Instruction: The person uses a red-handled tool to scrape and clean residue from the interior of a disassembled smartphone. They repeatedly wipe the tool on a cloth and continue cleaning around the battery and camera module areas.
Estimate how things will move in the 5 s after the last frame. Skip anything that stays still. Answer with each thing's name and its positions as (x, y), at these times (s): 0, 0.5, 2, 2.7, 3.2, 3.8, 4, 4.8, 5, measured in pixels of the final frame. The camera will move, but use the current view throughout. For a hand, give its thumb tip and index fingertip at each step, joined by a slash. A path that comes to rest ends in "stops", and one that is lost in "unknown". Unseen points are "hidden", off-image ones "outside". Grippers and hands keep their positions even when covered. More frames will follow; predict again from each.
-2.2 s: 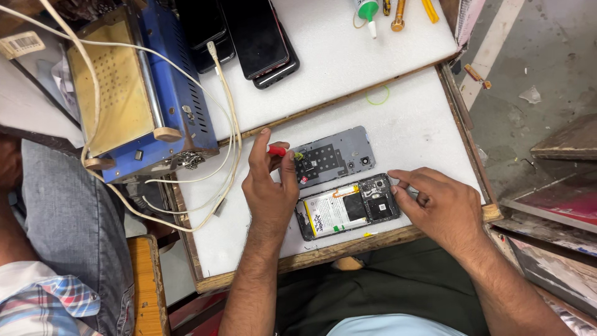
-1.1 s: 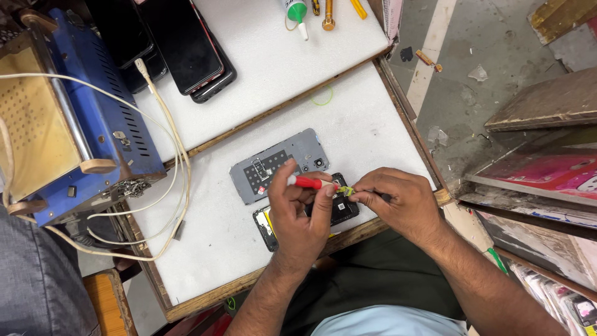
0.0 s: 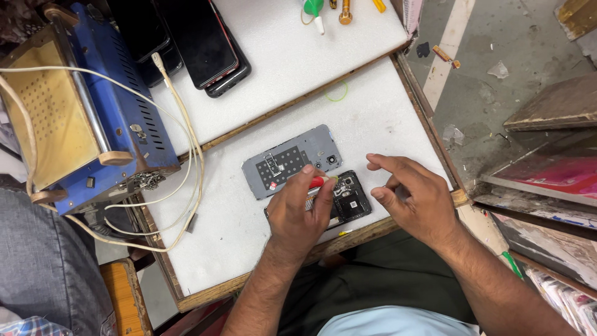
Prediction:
red-handled screwdriver: (319, 181) hidden hidden hidden hidden (293, 176) (247, 176) (301, 184) (308, 173)
dark metal tweezers: (399, 190) (401, 190) (378, 185) (377, 183) (377, 184) stops
left hand: (333, 179)/(308, 166) (346, 188)/(338, 176) (343, 188)/(353, 167) (351, 184)/(355, 163) (346, 184)/(354, 165) (303, 175)/(280, 161) (255, 176)/(221, 160) (314, 184)/(274, 155) (321, 170)/(283, 144)
right hand: (370, 191)/(372, 155) (376, 185)/(371, 157) (366, 191)/(361, 168) (367, 190)/(363, 168) (369, 192)/(362, 169) (367, 191)/(362, 168) (365, 192)/(359, 169) stops

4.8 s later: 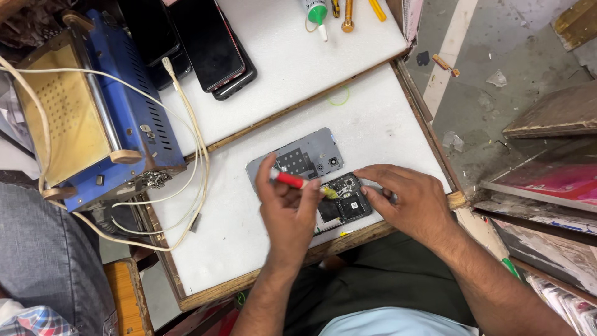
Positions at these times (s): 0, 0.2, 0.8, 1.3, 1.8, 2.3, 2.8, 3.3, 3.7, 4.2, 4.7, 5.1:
red-handled screwdriver: (301, 184) (308, 173) (311, 175) (333, 187) hidden hidden hidden hidden hidden hidden (291, 181) (245, 169)
left hand: (314, 184)/(275, 156) (321, 171)/(284, 146) (327, 173)/(288, 148) (353, 182)/(327, 163) (352, 201)/(354, 182) (354, 194)/(353, 171) (353, 189)/(355, 172) (354, 187)/(359, 169) (352, 197)/(369, 172) (350, 200)/(371, 180) (303, 181)/(282, 157) (253, 169)/(222, 149)
right hand: (362, 189)/(358, 173) (363, 191)/(359, 173) (361, 192)/(357, 173) (363, 191)/(358, 173) (364, 188)/(361, 171) (365, 190)/(364, 174) (368, 192)/(368, 175) (370, 192)/(369, 176) (367, 189)/(371, 175) (369, 190)/(370, 174) (366, 195)/(361, 176) (367, 190)/(361, 174)

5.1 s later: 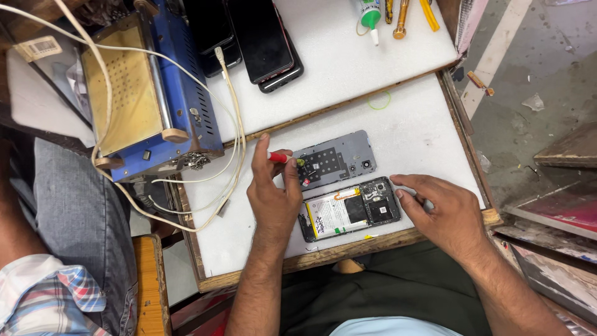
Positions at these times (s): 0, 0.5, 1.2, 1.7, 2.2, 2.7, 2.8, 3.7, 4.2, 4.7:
red-handled screwdriver: (284, 160) (332, 179) (368, 185) (374, 191) (381, 190) (390, 190) (391, 190) hidden hidden hidden
dark metal tweezers: (412, 194) (414, 198) (422, 204) (433, 204) (442, 199) (436, 199) (435, 199) (426, 200) stops
left hand: (290, 161)/(265, 137) (340, 184)/(307, 151) (375, 192)/(350, 161) (384, 194)/(369, 170) (394, 201)/(395, 182) (393, 200)/(408, 179) (392, 197)/(406, 178) (400, 207)/(412, 181) (394, 209)/(411, 184) (393, 208)/(409, 184)
right hand: (400, 195)/(396, 179) (399, 200)/(398, 183) (398, 201)/(400, 191) (406, 198)/(405, 169) (426, 184)/(410, 164) (446, 183)/(431, 169) (445, 187)/(427, 170) (419, 195)/(406, 168) (420, 197)/(402, 171) (416, 198)/(405, 177)

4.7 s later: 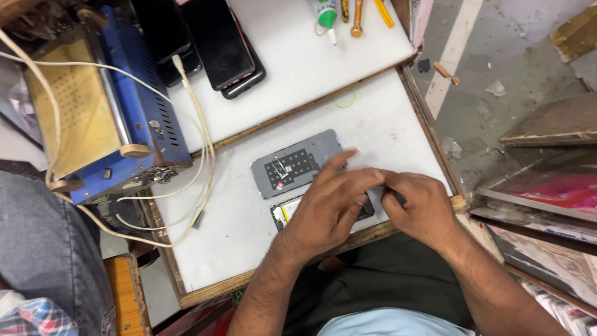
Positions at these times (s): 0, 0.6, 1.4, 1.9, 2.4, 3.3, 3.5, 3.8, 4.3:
red-handled screwdriver: hidden hidden (329, 197) (318, 208) (322, 235) (335, 238) (341, 239) (316, 228) (339, 225)
dark metal tweezers: (396, 195) (396, 194) (395, 202) (393, 202) hidden hidden hidden hidden (397, 219)
left hand: (364, 203)/(376, 178) (364, 198)/(373, 178) (333, 203)/(304, 181) (322, 214)/(289, 198) (327, 244)/(294, 231) (344, 248)/(316, 231) (352, 246)/(327, 233) (329, 232)/(298, 224) (351, 230)/(330, 217)
right hand: (387, 190)/(375, 170) (389, 190)/(373, 171) (369, 202)/(369, 192) (372, 199)/(369, 190) (368, 232)/(367, 221) (365, 233)/(370, 228) (367, 234)/(370, 228) (375, 222)/(376, 204) (375, 218)/(376, 198)

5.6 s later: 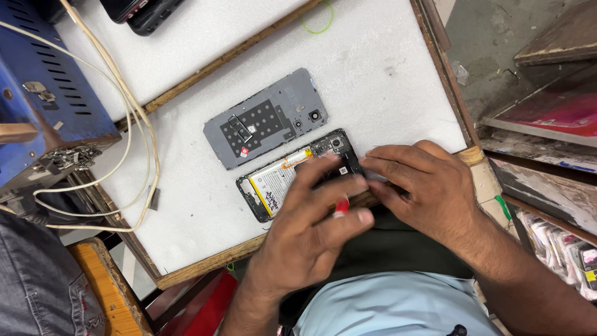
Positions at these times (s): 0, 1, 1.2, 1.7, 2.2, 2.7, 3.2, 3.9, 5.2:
red-handled screwdriver: (341, 205) (343, 200) (345, 209) (343, 206) (191, 153) (188, 134) (215, 158) (329, 193) (361, 189)
dark metal tweezers: (388, 184) (388, 183) (388, 184) (391, 185) (395, 186) stops
left hand: (355, 229)/(361, 217) (354, 216)/(371, 212) (351, 218)/(371, 213) (357, 220)/(374, 217) (215, 152)/(157, 134) (207, 134)/(148, 119) (236, 160)/(173, 144) (349, 193)/(304, 180) (373, 202)/(388, 197)
right hand: (371, 181)/(367, 162) (368, 183)/(367, 160) (372, 184)/(365, 161) (369, 182)/(369, 162) (367, 185)/(365, 161) (371, 182)/(369, 157) (368, 182)/(365, 159) (373, 187)/(372, 178) (375, 187)/(370, 152)

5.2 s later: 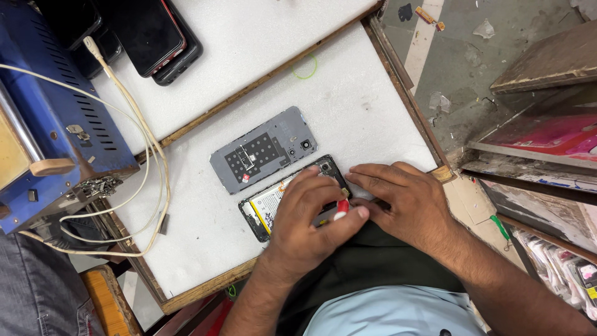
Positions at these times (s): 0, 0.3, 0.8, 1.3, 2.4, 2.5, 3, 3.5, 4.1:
red-handled screwdriver: (342, 206) (338, 203) (341, 200) (342, 195) (343, 200) (350, 204) (351, 204) (352, 202) (221, 176)
left hand: (354, 217)/(363, 211) (353, 209)/(365, 199) (346, 211)/(361, 197) (356, 215)/(370, 200) (355, 215)/(367, 201) (353, 218)/(372, 210) (354, 220)/(376, 210) (356, 215)/(377, 200) (235, 174)/(196, 164)
right hand: (360, 205)/(353, 175) (363, 202)/(355, 177) (361, 203)/(356, 181) (371, 200)/(355, 181) (368, 202)/(366, 196) (368, 201)/(359, 182) (369, 206)/(365, 189) (371, 201)/(369, 187) (355, 207)/(352, 183)

